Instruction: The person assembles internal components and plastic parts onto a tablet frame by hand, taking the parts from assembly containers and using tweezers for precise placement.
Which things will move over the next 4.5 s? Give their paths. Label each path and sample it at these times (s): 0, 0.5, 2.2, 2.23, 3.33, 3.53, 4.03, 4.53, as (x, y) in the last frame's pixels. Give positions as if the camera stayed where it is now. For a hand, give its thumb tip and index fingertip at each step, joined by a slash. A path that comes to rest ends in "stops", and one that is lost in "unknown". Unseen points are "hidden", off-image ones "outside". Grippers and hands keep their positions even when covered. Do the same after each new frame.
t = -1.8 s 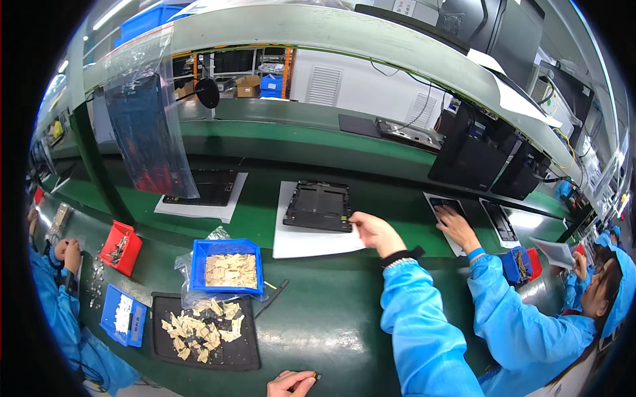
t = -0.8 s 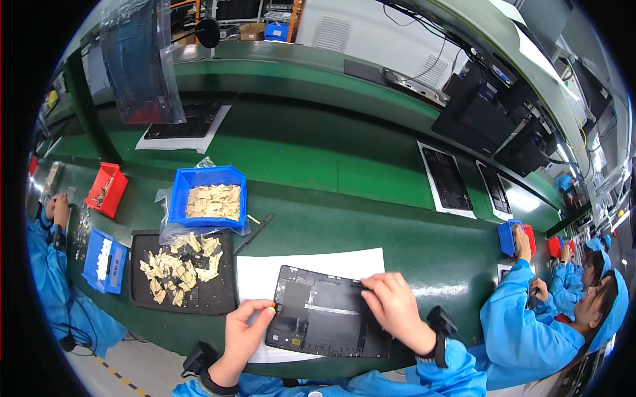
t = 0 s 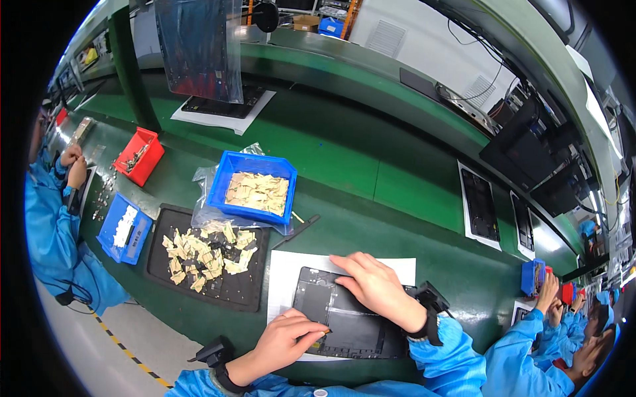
small black and gold component: (329, 331) (328, 335) (327, 279) stops
left hand: (320, 334)/(325, 328) (320, 339)/(326, 333) (310, 303)/(316, 290) (309, 303)/(316, 290) (307, 303)/(316, 289) (307, 303)/(316, 289) (307, 304)/(319, 283) (300, 304)/(315, 284)
right hand: (343, 281)/(341, 268) (304, 272)/(309, 267) (335, 280)/(340, 282) (335, 280)/(340, 282) (333, 281)/(340, 282) (332, 282)/(340, 283) (330, 283)/(339, 283) (335, 282)/(341, 273)

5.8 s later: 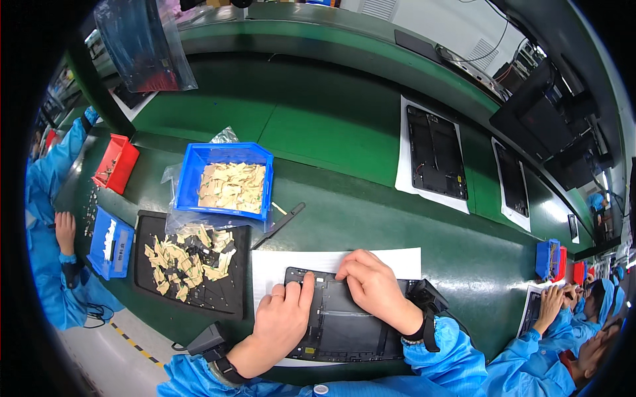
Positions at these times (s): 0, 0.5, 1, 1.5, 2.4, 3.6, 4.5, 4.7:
black tablet frame: (344, 318) (344, 318) (344, 318) (344, 318) (367, 324) (225, 94) stops
white paper sheet: (336, 305) (336, 305) (336, 305) (336, 305) (377, 299) (227, 96) stops
black tablet frame: (435, 153) (435, 153) (435, 153) (435, 153) (435, 153) (375, 129) (361, 327) (361, 332)
white paper sheet: (432, 156) (432, 156) (432, 156) (432, 156) (432, 156) (369, 136) (356, 313) (356, 315)
left hand: (300, 305)/(308, 275) (300, 306)/(304, 280) (306, 303)/(303, 300) (303, 312)/(305, 302) (290, 301)/(267, 286) (342, 287)/(349, 269) (303, 332)/(290, 294) (301, 342)/(291, 311)
right hand: (351, 275)/(341, 275) (322, 271)/(324, 266) (317, 271)/(321, 267) (314, 272)/(319, 267) (454, 333)/(423, 292) (410, 138)/(410, 140) (370, 370)/(368, 359) (344, 312)/(351, 298)

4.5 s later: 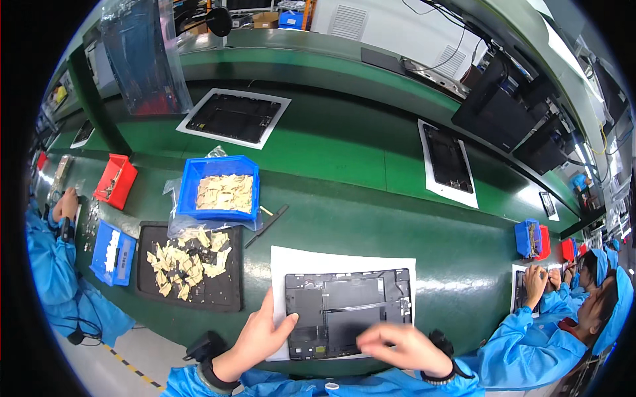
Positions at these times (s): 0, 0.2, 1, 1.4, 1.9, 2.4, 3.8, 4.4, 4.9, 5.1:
small black and gold component: hidden hidden hidden (201, 253) (226, 256) (287, 301) (295, 284) (299, 276) (292, 289) (288, 291)
left hand: (295, 325)/(280, 290) (293, 333)/(281, 302) (208, 248)/(196, 231) (195, 260)/(192, 252) (199, 256)/(199, 250) (282, 301)/(288, 297) (275, 275)/(276, 275) (294, 284)/(288, 272) (271, 297)/(279, 287) (268, 303)/(280, 290)
right hand: (362, 353)/(358, 344) (330, 300)/(334, 286) (304, 303)/(303, 298) (305, 307)/(302, 301) (232, 256)/(235, 255) (293, 305)/(289, 296) (309, 292)/(311, 286) (306, 279)/(307, 275) (298, 291)/(291, 296) (295, 293)/(291, 300)

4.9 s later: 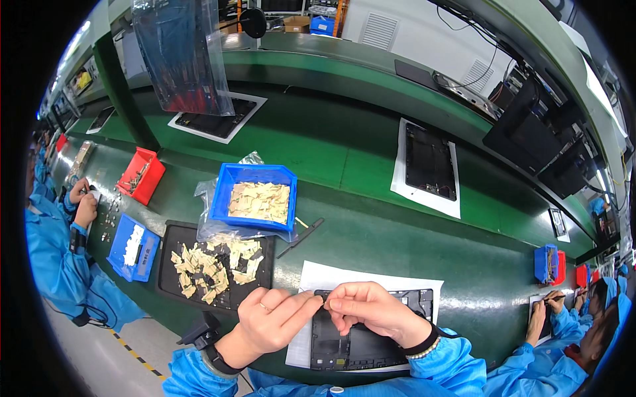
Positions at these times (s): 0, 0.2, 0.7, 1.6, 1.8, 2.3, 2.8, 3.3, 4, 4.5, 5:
small black and gold component: (325, 301) (322, 303) (305, 306) (347, 305) (352, 305) (338, 297) (340, 297) (339, 296) (338, 296) (339, 297) hidden
left hand: (303, 308)/(313, 298) (300, 313)/(314, 301) (271, 295)/(270, 285) (337, 309)/(330, 273) (337, 317)/(335, 301) (318, 319)/(325, 308) (317, 327)/(329, 308) stops
right hand: (331, 303)/(323, 308) (327, 305)/(323, 311) (316, 307)/(313, 305) (358, 308)/(357, 304) (362, 304)/(363, 304) (348, 296)/(354, 297) stops

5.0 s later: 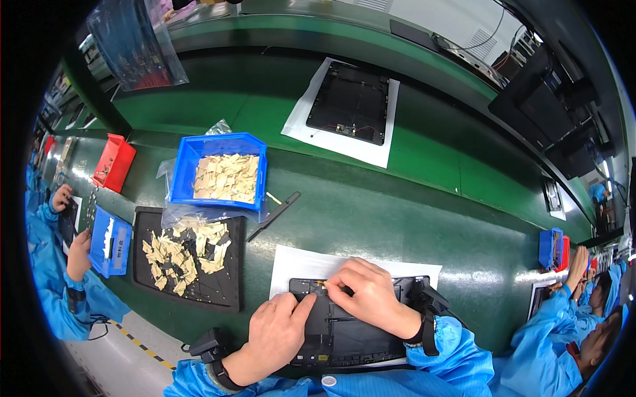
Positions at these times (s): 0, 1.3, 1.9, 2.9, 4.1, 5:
left hand: (300, 319)/(312, 297) (302, 313)/(312, 288) (301, 310)/(315, 288) (306, 313)/(321, 286) (317, 322)/(316, 315) (314, 307)/(288, 263)

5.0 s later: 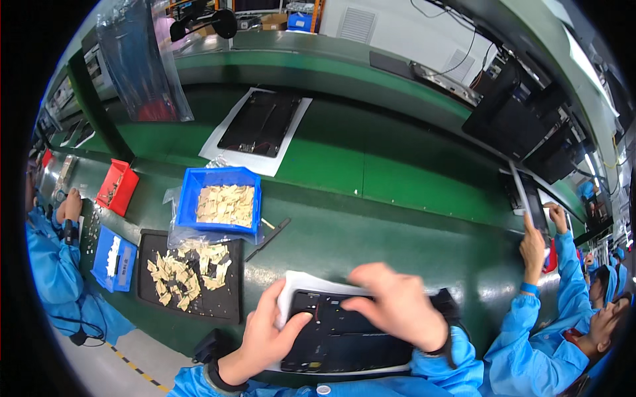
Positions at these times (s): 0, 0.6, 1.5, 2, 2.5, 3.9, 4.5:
black tablet frame: (348, 332) (400, 162) (339, 161) stops
white paper sheet: (344, 324) (392, 160) (345, 161) stops
black tablet frame: (260, 123) (260, 123) (246, 122) (316, 104) (346, 340) (317, 339) (317, 339)
white paper sheet: (256, 130) (256, 130) (244, 132) (304, 83) (344, 323) (314, 326) (314, 326)
left hand: (306, 317)/(282, 279) (337, 304)/(325, 273) (346, 337)/(354, 320) (319, 298)/(290, 264) (275, 343)/(288, 330) (228, 279)/(221, 269) (204, 271)/(203, 267)
right hand: (347, 306)/(354, 277) (444, 160)/(439, 159) (281, 124)/(284, 122) (444, 136)/(414, 88) (405, 298)/(389, 283) (300, 324)/(292, 317) (304, 332)/(294, 326)

